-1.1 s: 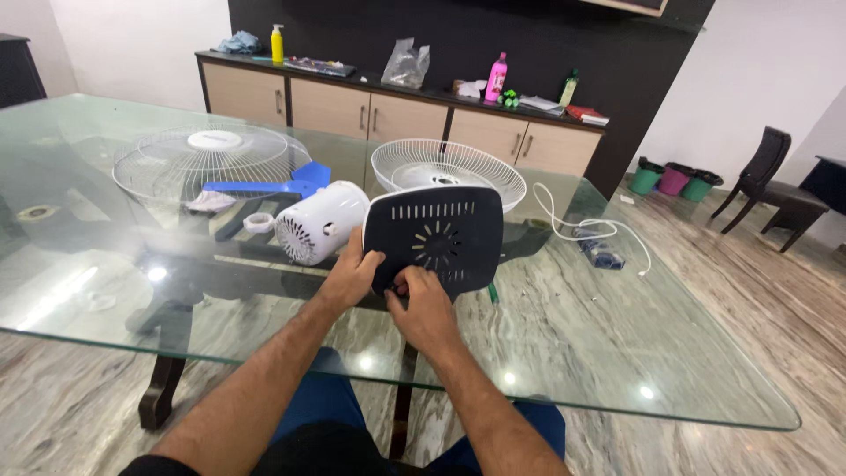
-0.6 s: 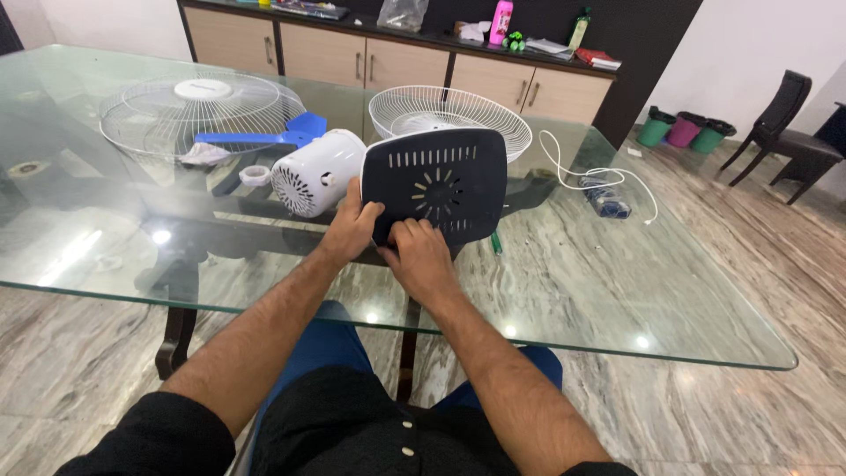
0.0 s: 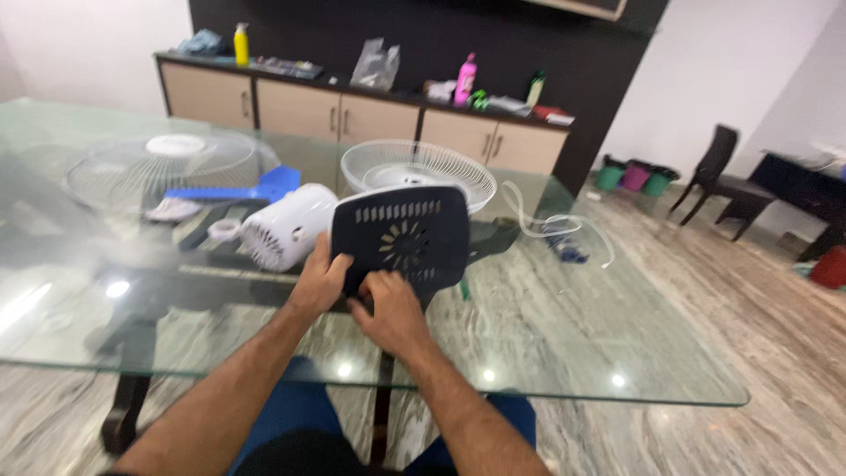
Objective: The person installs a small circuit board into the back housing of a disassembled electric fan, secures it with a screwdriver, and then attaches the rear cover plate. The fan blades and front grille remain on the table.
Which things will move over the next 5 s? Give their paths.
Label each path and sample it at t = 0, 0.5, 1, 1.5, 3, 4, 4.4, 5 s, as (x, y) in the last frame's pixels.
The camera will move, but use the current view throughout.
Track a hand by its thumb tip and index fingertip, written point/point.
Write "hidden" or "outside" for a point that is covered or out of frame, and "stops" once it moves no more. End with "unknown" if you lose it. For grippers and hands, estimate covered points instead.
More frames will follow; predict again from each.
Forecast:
left hand: (347, 255)/(341, 238) (336, 254)/(330, 241) (333, 250)/(329, 240) (334, 219)/(337, 200) (335, 215)/(329, 212) (333, 215)/(327, 211) (337, 215)/(329, 191) (353, 211)/(348, 197)
right hand: (352, 306)/(365, 297) (439, 282)/(454, 275) (402, 264)/(410, 255) (346, 214)/(349, 200) (566, 291)/(568, 287) (549, 297)/(547, 293) (497, 246)/(499, 242) (394, 233)/(395, 230)

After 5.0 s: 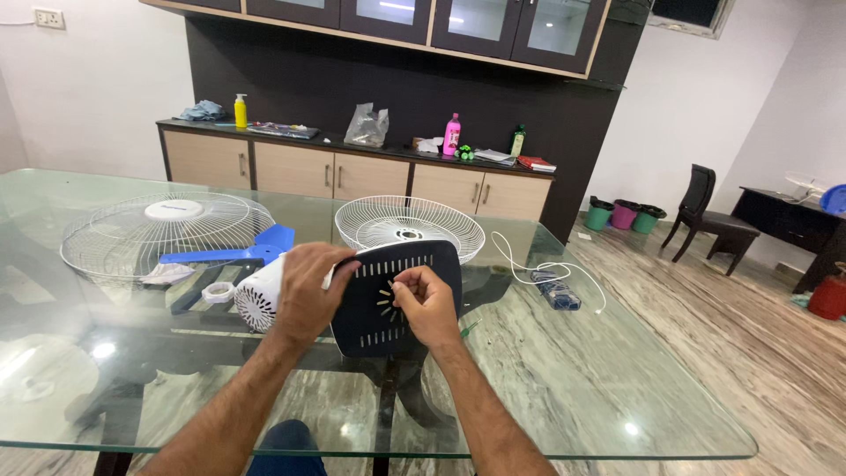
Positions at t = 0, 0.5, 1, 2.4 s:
left hand: (357, 268)/(353, 255) (383, 289)/(390, 272) (384, 293)/(387, 277) (379, 291)/(386, 282)

